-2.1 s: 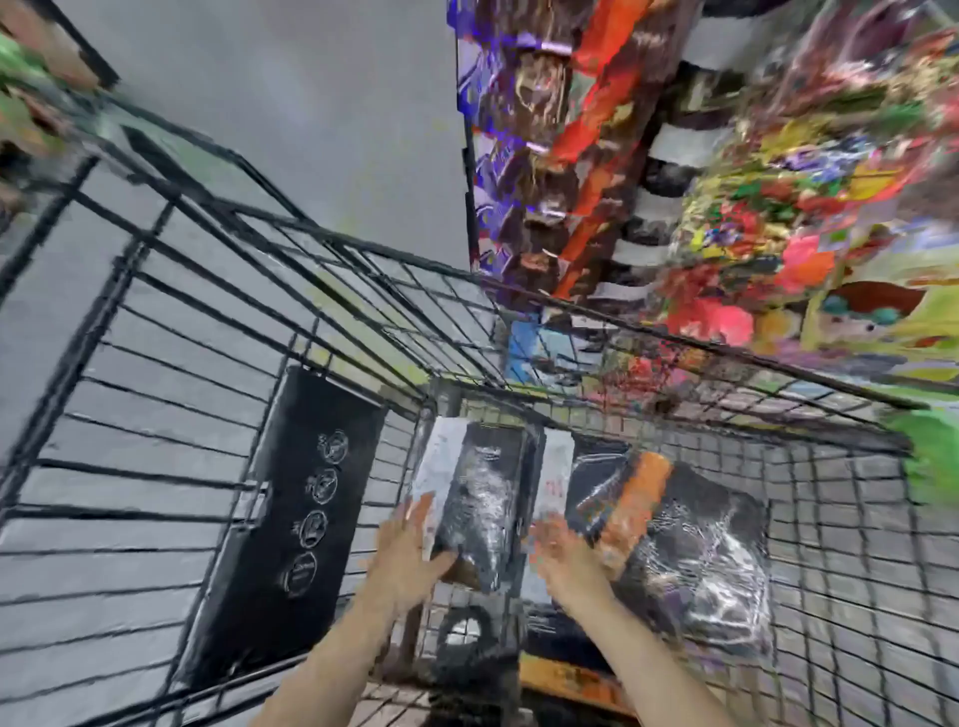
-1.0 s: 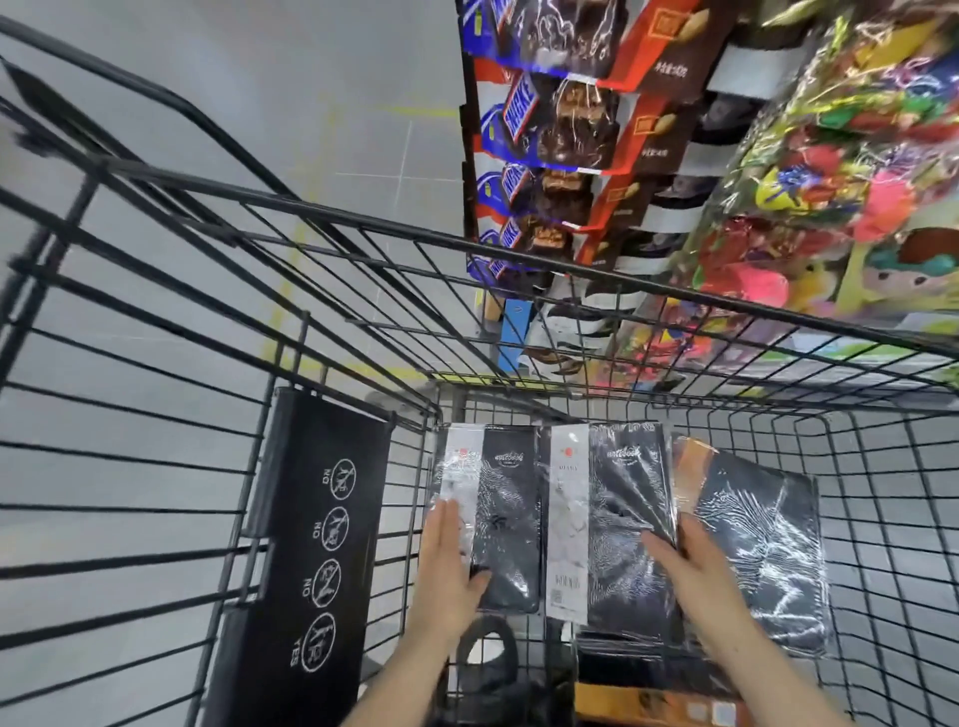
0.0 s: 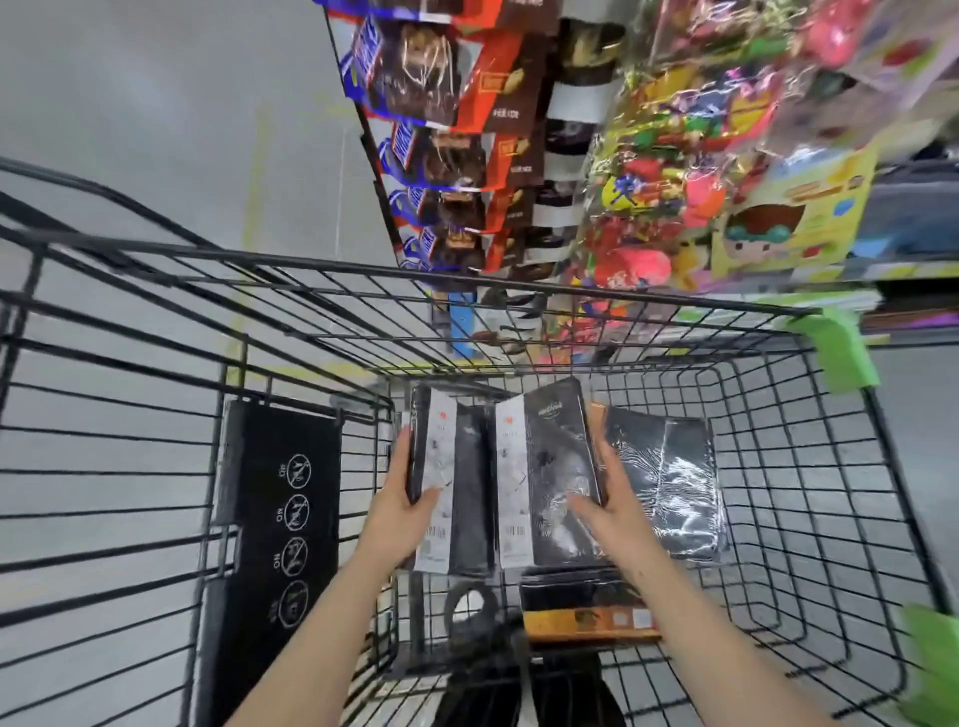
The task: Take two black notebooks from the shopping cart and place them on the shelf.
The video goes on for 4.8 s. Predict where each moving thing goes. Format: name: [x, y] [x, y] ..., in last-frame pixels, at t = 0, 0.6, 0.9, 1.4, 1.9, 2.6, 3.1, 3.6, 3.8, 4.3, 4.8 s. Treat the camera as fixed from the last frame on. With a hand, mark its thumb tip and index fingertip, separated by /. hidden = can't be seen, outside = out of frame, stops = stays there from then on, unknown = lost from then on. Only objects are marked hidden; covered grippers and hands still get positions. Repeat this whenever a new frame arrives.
black notebook with grey-white band: [548, 477] [942, 501] outside outside outside outside outside hidden hidden hidden hidden
black notebook with grey-white band: [453, 483] [729, 514] outside outside outside [939, 233] [948, 229] outside outside outside outside
left hand: [436, 486]/[408, 427] [697, 504]/[664, 392] outside outside outside [926, 251]/[924, 202] [925, 244]/[948, 196] outside outside outside outside
right hand: [561, 492]/[593, 428] outside outside outside outside outside outside outside outside outside outside

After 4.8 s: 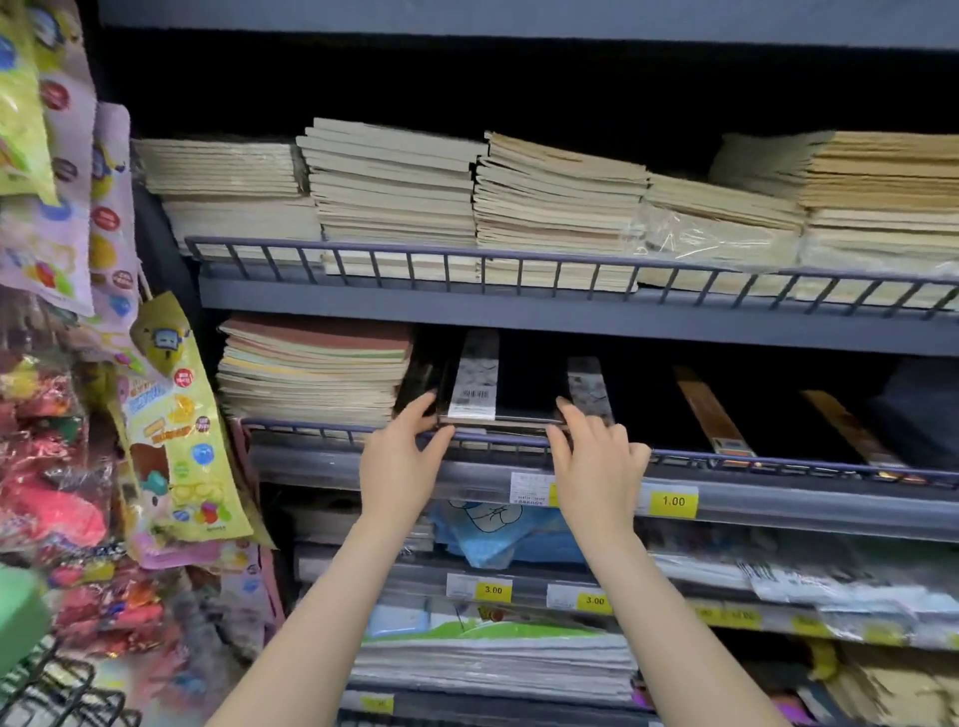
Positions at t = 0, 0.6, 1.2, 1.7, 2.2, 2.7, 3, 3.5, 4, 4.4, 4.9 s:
left hand: [450, 421]/[429, 383] [264, 489]/[247, 446] unknown
right hand: [550, 425]/[563, 401] [567, 502]/[547, 452] unknown

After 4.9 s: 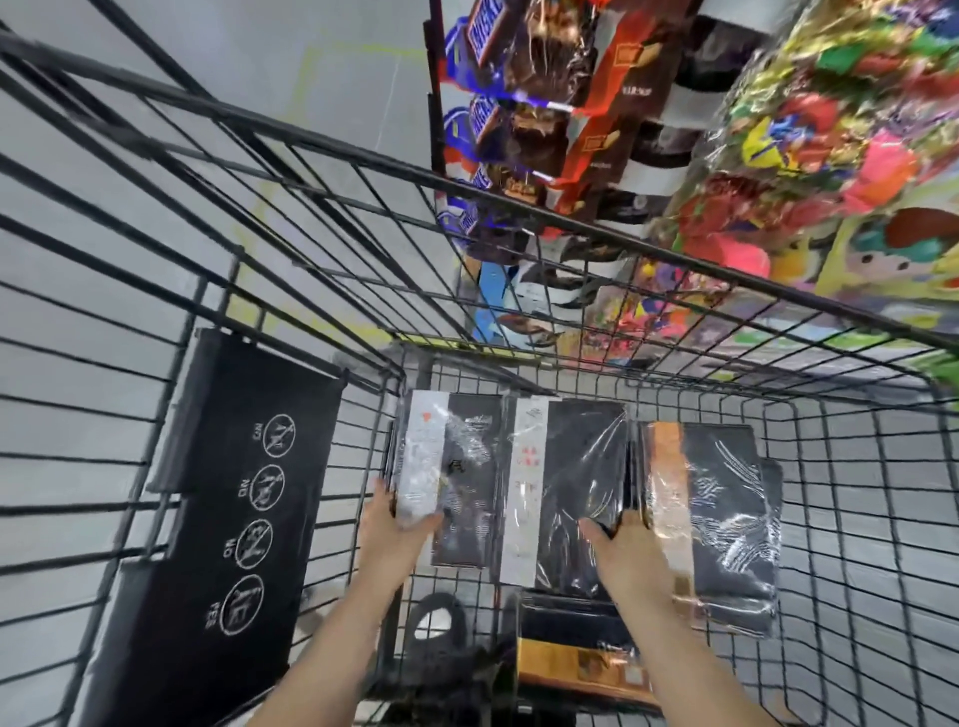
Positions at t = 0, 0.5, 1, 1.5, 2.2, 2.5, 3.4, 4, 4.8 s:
black notebook with grey-white band: [450, 477] [451, 488] [444, 507] outside outside outside outside outside outside
black notebook with white 25K band: [563, 495] [557, 500] [636, 538] outside outside outside outside outside outside
left hand: [444, 512]/[385, 477] [429, 501]/[392, 454] [389, 492]/[395, 433] outside outside outside outside outside outside
right hand: [586, 513]/[617, 523] [580, 514]/[621, 505] [689, 553]/[710, 520] outside outside outside outside outside outside

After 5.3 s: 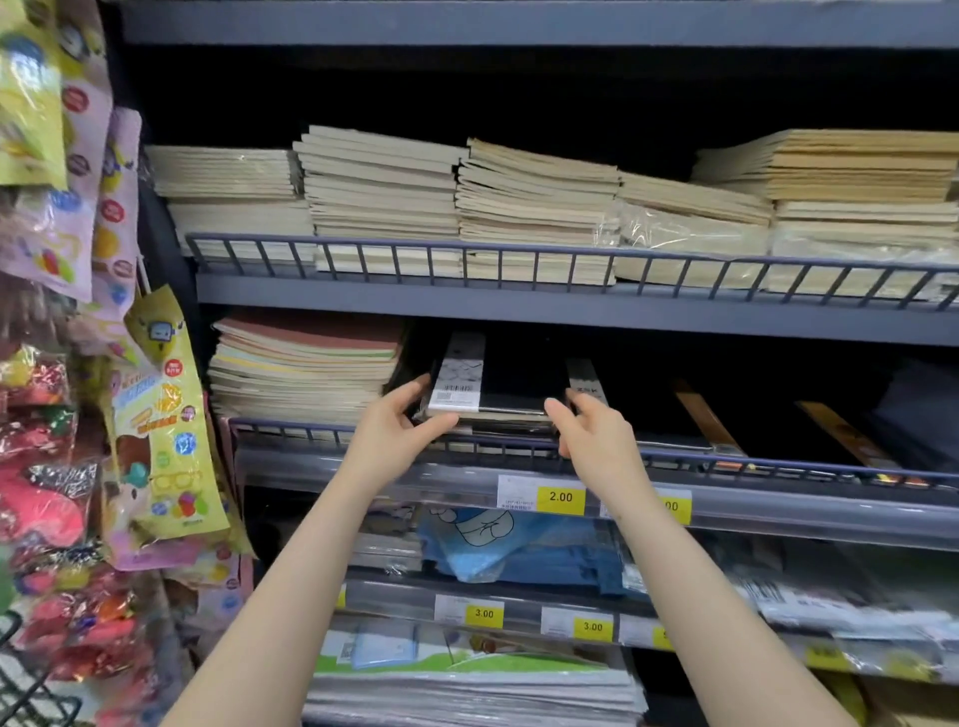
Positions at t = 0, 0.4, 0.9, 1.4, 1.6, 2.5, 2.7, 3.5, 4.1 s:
left hand: [456, 413]/[427, 369] [434, 378]/[426, 356] [326, 361]/[317, 399] unknown
right hand: [550, 391]/[566, 378] [534, 386]/[526, 372] [571, 476]/[541, 482] unknown

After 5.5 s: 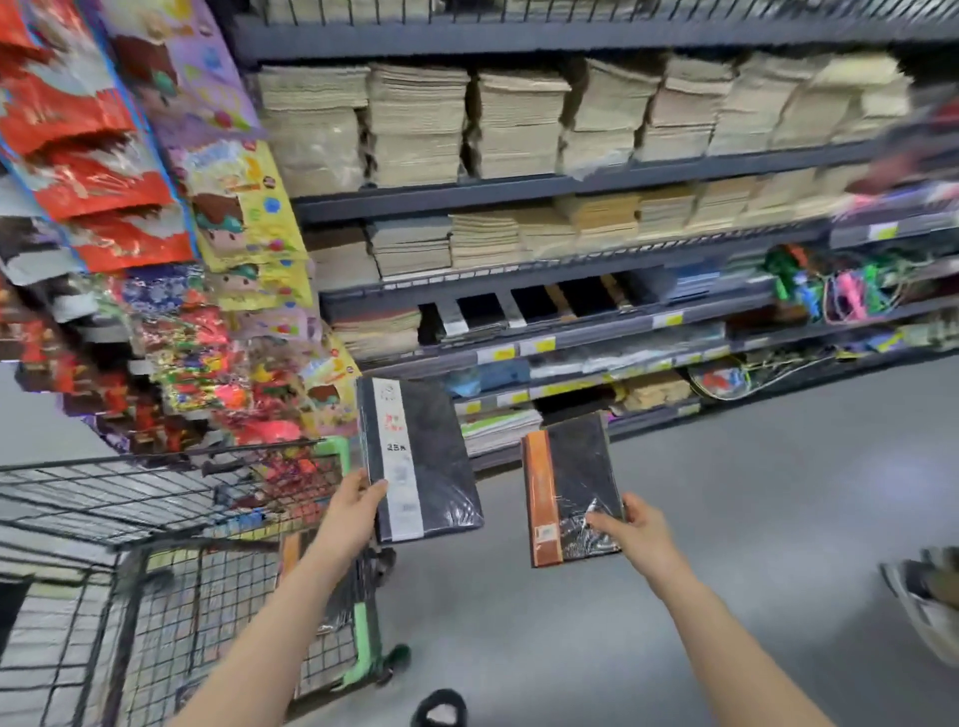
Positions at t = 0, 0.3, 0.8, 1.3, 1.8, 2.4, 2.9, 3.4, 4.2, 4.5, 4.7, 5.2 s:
black notebook with white 25K band: [420, 457] [483, 425] [547, 352] [555, 355] [544, 334] [526, 324] [535, 321] [551, 314] [532, 305] stops
black notebook with orange band: [572, 490] [621, 446] [659, 369] [655, 325] [589, 301] stops
left hand: [387, 479]/[384, 469] [460, 438]/[461, 432] [531, 361]/[529, 358] [550, 376]/[549, 366] [537, 347]/[532, 344] [514, 342]/[521, 338] [523, 339]/[529, 334] [530, 328]/[535, 329] [509, 337]/[504, 317] [509, 337]/[502, 318] [516, 334]/[504, 315] [539, 389]/[520, 372]
right hand: [588, 520]/[592, 504] [636, 466]/[639, 454] [674, 381]/[674, 377] [676, 328]/[672, 323] [604, 299]/[605, 298] [588, 311]/[583, 312] [592, 316]/[583, 309] [587, 331]/[586, 313] [559, 309]/[560, 295] [555, 311]/[554, 296] [555, 312]/[556, 298] [571, 320]/[561, 325]

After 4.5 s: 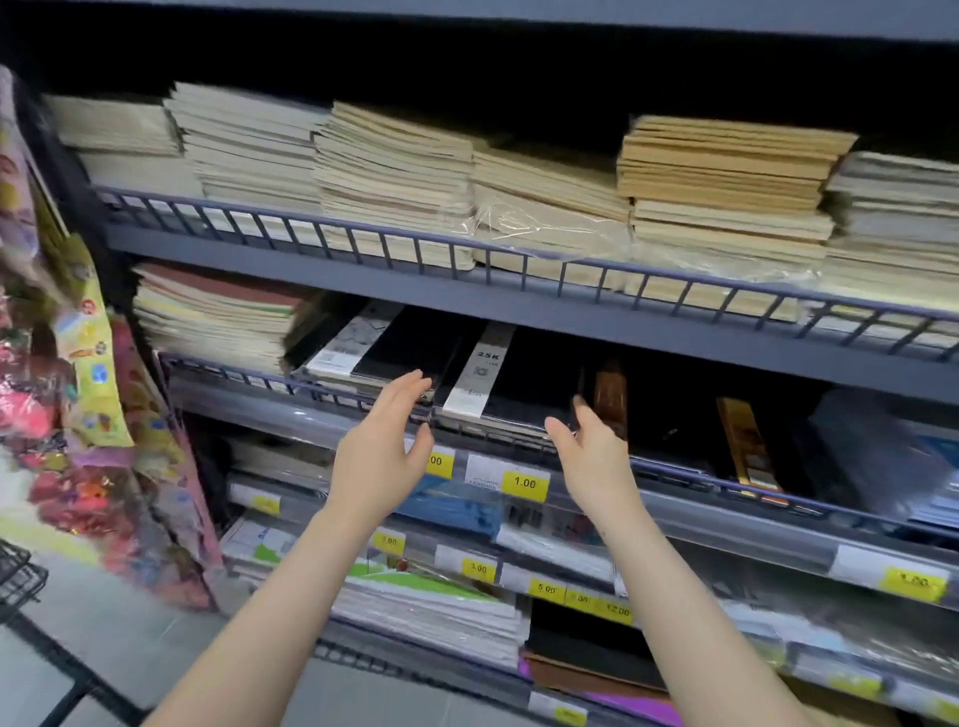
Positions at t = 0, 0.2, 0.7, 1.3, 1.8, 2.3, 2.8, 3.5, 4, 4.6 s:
left hand: [425, 425]/[429, 381] [425, 419]/[423, 370] outside unknown
right hand: [551, 412]/[574, 387] [550, 413]/[579, 392] [365, 357]/[388, 387] unknown

